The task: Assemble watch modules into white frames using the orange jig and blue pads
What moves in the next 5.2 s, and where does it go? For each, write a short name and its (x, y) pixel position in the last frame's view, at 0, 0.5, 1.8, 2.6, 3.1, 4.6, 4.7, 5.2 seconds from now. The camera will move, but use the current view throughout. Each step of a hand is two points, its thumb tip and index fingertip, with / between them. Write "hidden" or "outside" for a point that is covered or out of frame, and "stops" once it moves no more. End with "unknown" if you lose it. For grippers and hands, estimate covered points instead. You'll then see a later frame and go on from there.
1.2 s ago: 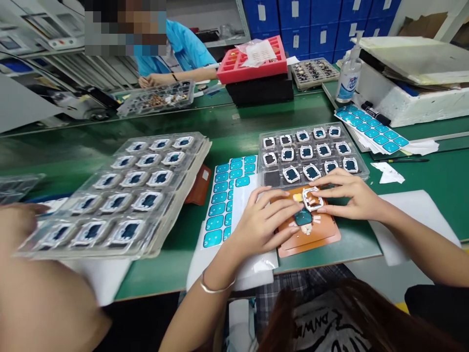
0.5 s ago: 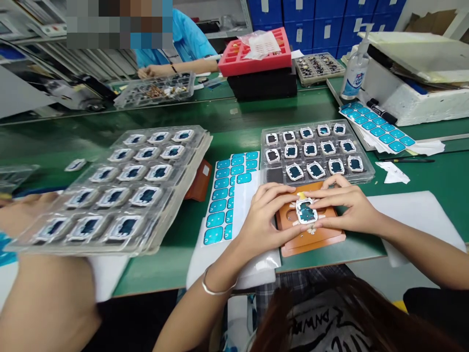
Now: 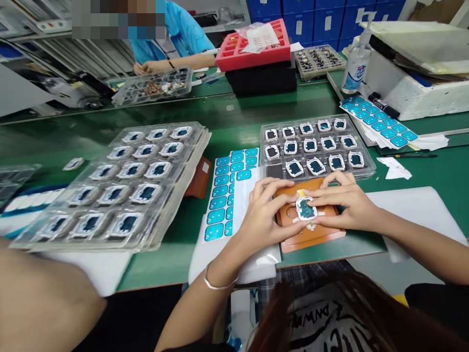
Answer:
white watch frame: (306, 208) (319, 187) (306, 211) (312, 220) (313, 223) stops
blue-edged watch module: (307, 209) (319, 187) (309, 210) (314, 220) (316, 223) stops
left hand: (307, 222)/(300, 202) (262, 175)/(258, 162) (302, 228)/(306, 194) (309, 235)/(313, 210) (311, 241)/(317, 214) (307, 246)/(313, 217) (304, 243)/(310, 214) (308, 244)/(313, 217)
right hand: (311, 218)/(305, 206) (325, 198)/(315, 175) (311, 201)/(304, 196) (309, 211)/(315, 205) (310, 216)/(315, 210) (308, 225)/(315, 214) (311, 222)/(312, 212) (308, 218)/(311, 214)

